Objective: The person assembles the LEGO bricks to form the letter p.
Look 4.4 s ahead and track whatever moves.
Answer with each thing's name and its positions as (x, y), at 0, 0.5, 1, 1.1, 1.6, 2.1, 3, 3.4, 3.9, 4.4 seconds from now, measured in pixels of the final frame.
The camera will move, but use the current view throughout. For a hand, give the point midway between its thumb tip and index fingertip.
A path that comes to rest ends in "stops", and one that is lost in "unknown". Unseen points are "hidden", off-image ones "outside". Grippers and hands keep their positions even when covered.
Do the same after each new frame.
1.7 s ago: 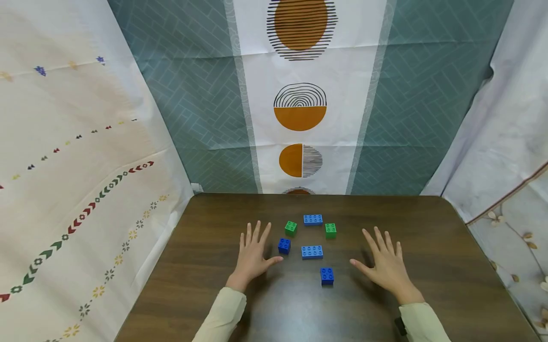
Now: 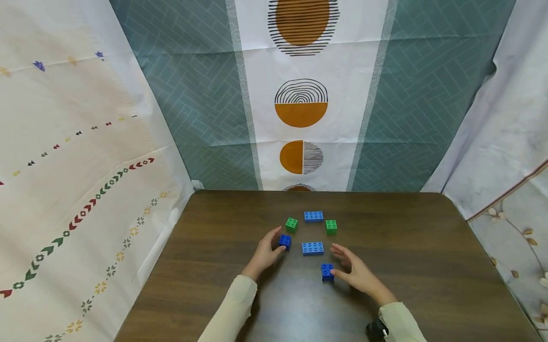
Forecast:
dark blue square brick: (327, 272) (327, 272) (328, 271) (328, 271) (328, 272) (328, 270) (316, 262) (310, 262) stops
right hand: (329, 258) (327, 263) (326, 270) (326, 270) (328, 271) (328, 269) (315, 261) (310, 261) stops

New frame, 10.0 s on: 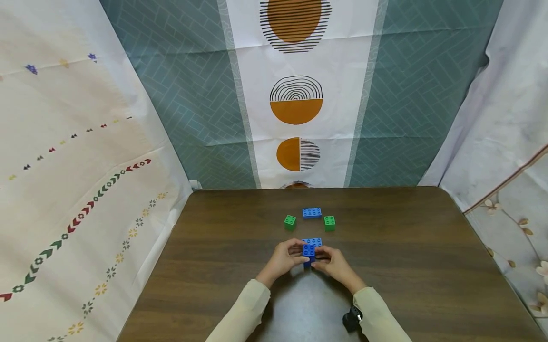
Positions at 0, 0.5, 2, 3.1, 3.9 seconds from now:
right hand: (309, 258) (311, 258) (316, 239) (312, 244) (316, 240)

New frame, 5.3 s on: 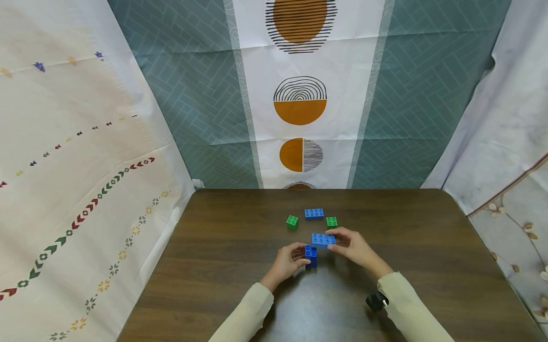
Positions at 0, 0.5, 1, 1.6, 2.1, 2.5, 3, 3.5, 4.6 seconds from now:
light blue long brick: (323, 239) (318, 246) stops
right hand: (324, 240) (319, 246) (315, 249) (312, 248) stops

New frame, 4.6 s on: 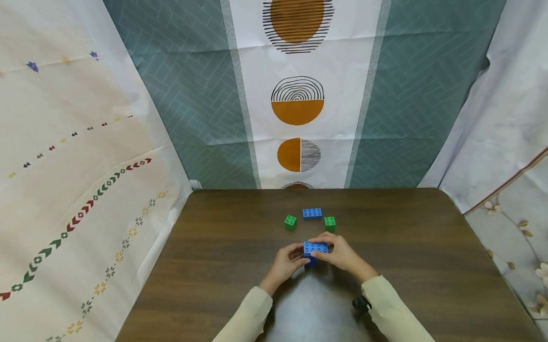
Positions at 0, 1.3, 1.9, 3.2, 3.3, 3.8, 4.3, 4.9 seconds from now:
right hand: (308, 248) (309, 245) (308, 226) (291, 218) (289, 218) (287, 222) (287, 223) (288, 227)

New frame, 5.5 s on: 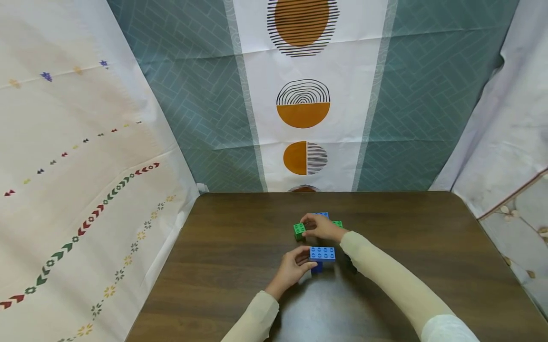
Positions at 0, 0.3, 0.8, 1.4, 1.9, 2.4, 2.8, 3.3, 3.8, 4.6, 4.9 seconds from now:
green square brick: (299, 231) (301, 228) (305, 227) (314, 223) (318, 225) (322, 231) (321, 240) (318, 247) stops
right hand: (299, 230) (301, 229) (305, 227) (315, 222) (319, 224) (323, 231) (322, 240) (318, 246) stops

